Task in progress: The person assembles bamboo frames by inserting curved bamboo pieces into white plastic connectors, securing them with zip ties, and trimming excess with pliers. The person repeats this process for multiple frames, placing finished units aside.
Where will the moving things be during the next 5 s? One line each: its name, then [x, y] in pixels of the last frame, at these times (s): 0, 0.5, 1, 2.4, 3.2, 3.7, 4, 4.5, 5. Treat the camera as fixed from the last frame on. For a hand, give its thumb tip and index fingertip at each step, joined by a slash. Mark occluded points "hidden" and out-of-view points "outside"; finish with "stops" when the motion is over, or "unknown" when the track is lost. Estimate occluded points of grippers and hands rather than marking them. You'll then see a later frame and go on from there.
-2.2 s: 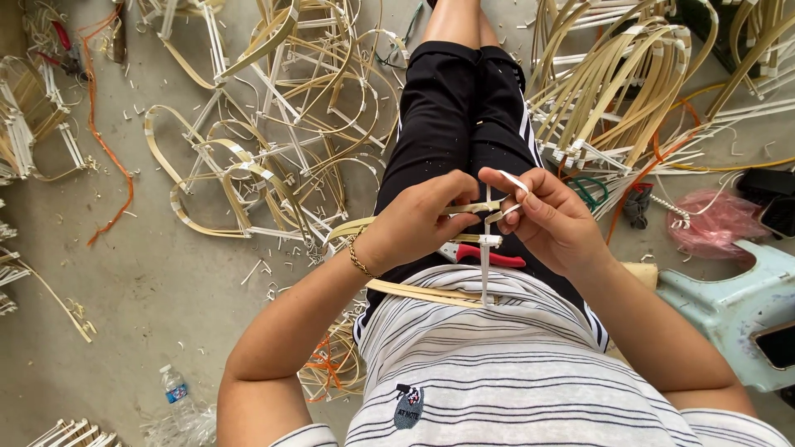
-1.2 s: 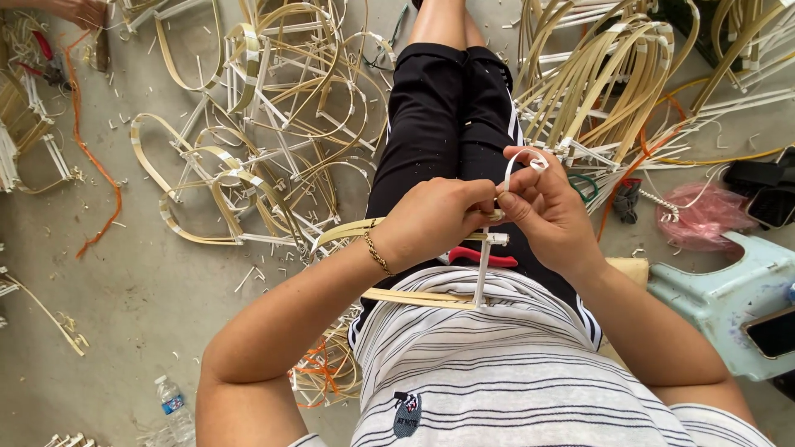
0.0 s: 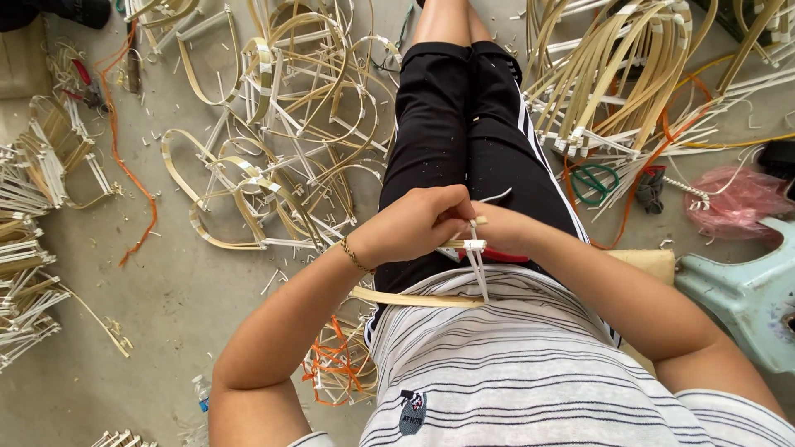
white tie strip: [473, 228] [477, 218] [510, 210] [470, 225] [482, 208] [468, 208] [483, 214] [478, 223] [468, 226]
left hand: [464, 227]/[465, 218] [467, 209]/[465, 204] [465, 227]/[468, 220] [464, 223]/[469, 210] [474, 252]/[462, 238] [473, 245]/[460, 234] [472, 245]/[458, 236] [471, 246]/[457, 235] [461, 225]/[455, 220]
right hand: [447, 230]/[440, 234] [464, 226]/[471, 211] [526, 205]/[519, 221] [514, 271]/[483, 257] [494, 181]/[478, 184] [478, 221]/[466, 225] [528, 203]/[490, 192] [499, 216]/[485, 213] [499, 240]/[485, 231]

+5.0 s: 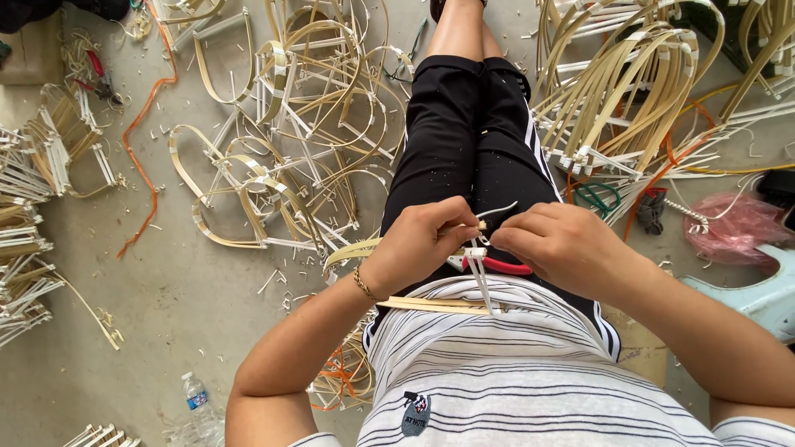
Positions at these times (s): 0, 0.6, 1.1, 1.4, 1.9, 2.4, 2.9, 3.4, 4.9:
white tie strip: [482, 233] [493, 223] [486, 232] [487, 232] [487, 223] [481, 226] [484, 218] [483, 217] [490, 253]
left hand: [475, 232]/[469, 227] [475, 229]/[474, 225] [478, 231]/[479, 226] [487, 240]/[472, 232] [482, 232]/[467, 227] [474, 229]/[464, 226] [477, 227]/[466, 222] [472, 228]/[475, 220] [485, 269]/[499, 259]
right hand: [512, 249]/[499, 239] [514, 240]/[512, 231] [500, 237]/[498, 224] [495, 236]/[495, 223] [505, 233]/[483, 218] [483, 241]/[475, 232] [490, 237]/[473, 212] [488, 210]/[482, 204] [488, 243]/[480, 255]

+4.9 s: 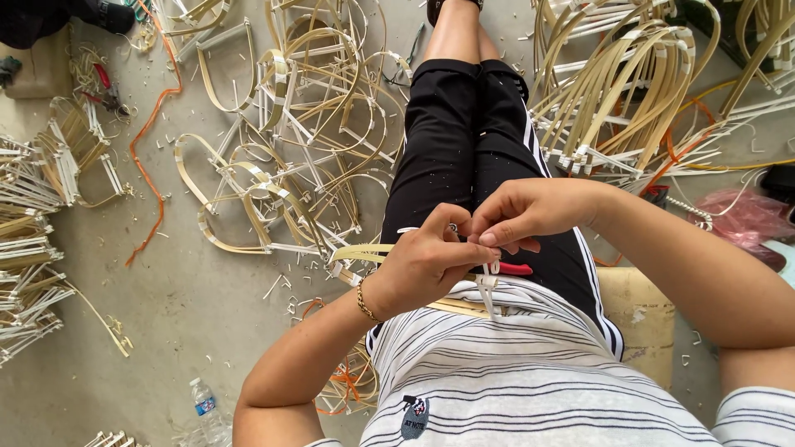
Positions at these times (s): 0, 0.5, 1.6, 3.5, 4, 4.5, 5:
U-shaped bamboo frame with white crossbars: [437, 283] [439, 281] [431, 271] [437, 261] [374, 262] [357, 262] [367, 251]
white tie strip: [487, 252] [489, 256] [474, 200] [456, 201] [359, 152] [410, 184] [431, 188]
left hand: [482, 268]/[495, 258] [484, 269]/[498, 264] [475, 230]/[483, 221] [443, 209]/[450, 179] [366, 174]/[378, 161] [404, 182]/[412, 168] [426, 187]/[435, 178]
right hand: [485, 242]/[478, 254] [482, 249]/[482, 257] [480, 167]/[472, 182] unknown

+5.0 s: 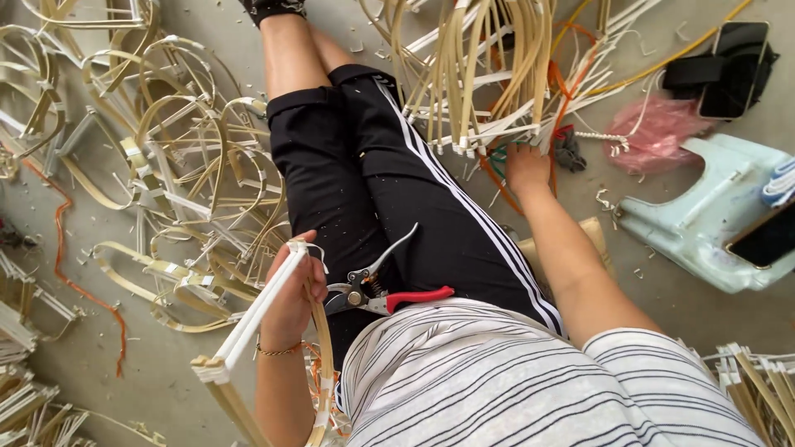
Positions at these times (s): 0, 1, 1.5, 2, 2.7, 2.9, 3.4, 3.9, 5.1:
U-shaped bamboo frame with white crossbars: [267, 348] [302, 335] [293, 352] [331, 358] [326, 253] [350, 233] [365, 232] [424, 221] hidden
white tie strip: [311, 250] [297, 234] [299, 256] [308, 259] hidden hidden hidden hidden hidden
green-handled scissors: [501, 158] [529, 202] [438, 289] [397, 293] hidden hidden hidden hidden [515, 184]
left hand: [302, 254]/[312, 235] [294, 251]/[295, 218] [291, 273]/[293, 236] [315, 276]/[314, 263] [203, 253]/[181, 224] [239, 261]/[220, 232] [301, 254]/[309, 241] [311, 347]/[289, 319] [295, 247]/[294, 230]
right hand: [513, 162]/[511, 149] [517, 226]/[543, 194] [446, 299]/[426, 297] [388, 299]/[398, 317] [445, 279]/[423, 226] [422, 253]/[418, 240] [401, 297]/[407, 284] [437, 212]/[430, 209] [473, 139]/[475, 120]

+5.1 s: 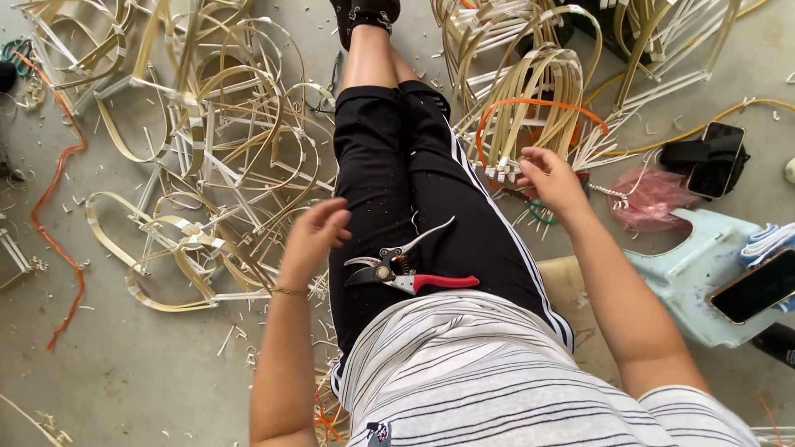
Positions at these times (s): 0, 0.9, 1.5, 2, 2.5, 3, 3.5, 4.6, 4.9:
U-shaped bamboo frame with white crossbars: hidden [434, 193] [396, 161] [488, 218] [420, 148] [409, 229] [402, 262] [378, 286] [362, 217]
orange strap: [534, 102] [516, 199] [309, 234] stops
left hand: [341, 213]/[341, 199] [335, 211]/[346, 196] [276, 225]/[299, 192] [349, 253]/[355, 239] [381, 239]/[395, 232] [407, 286]/[391, 250] [384, 276]/[371, 234] [359, 288]/[350, 301] [331, 241]/[352, 257]
right hand: [518, 165]/[519, 152] [495, 267]/[463, 258] [472, 321]/[448, 242] [453, 260]/[444, 239] [435, 257]/[438, 245] [463, 247]/[454, 246] [403, 271]/[396, 243] [403, 277]/[412, 287] [498, 196]/[486, 195]

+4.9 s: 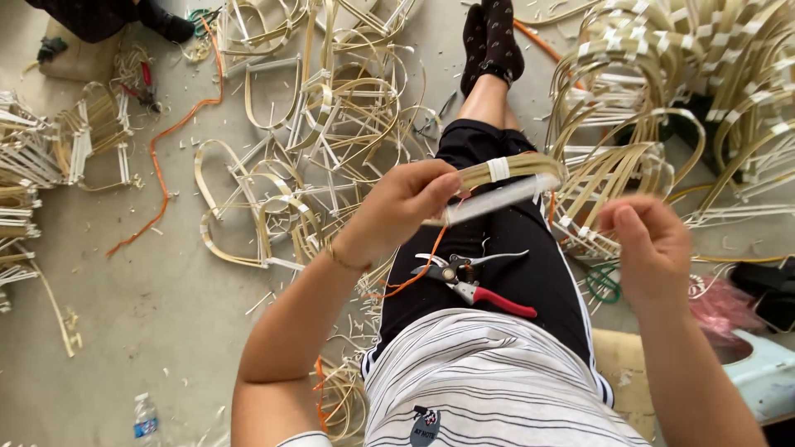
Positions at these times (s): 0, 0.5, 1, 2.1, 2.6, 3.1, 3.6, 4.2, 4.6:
U-shaped bamboo frame with white crossbars: [497, 184] [523, 219] [508, 245] [440, 257] [432, 263] [422, 198] [383, 316] [455, 367] [440, 351]
red-handled pruning shears: [470, 283] [470, 283] [470, 283] [470, 283] [470, 283] [466, 271] [517, 247] [523, 283] [513, 279]
left hand: [466, 195]/[471, 218] [477, 243]/[462, 202] [438, 188]/[440, 170] [467, 248]/[469, 249] [485, 265]/[481, 260] [442, 189]/[438, 160] [423, 215]/[443, 209] [476, 258]/[487, 257] [471, 258]/[486, 263]
right hand: [613, 210]/[596, 211] [572, 221]/[564, 215] [551, 263]/[551, 252] [516, 257]/[508, 269] [499, 261]/[511, 279] [498, 283]/[501, 250] [523, 304]/[518, 275] [534, 337]/[518, 268] [522, 326]/[508, 282]

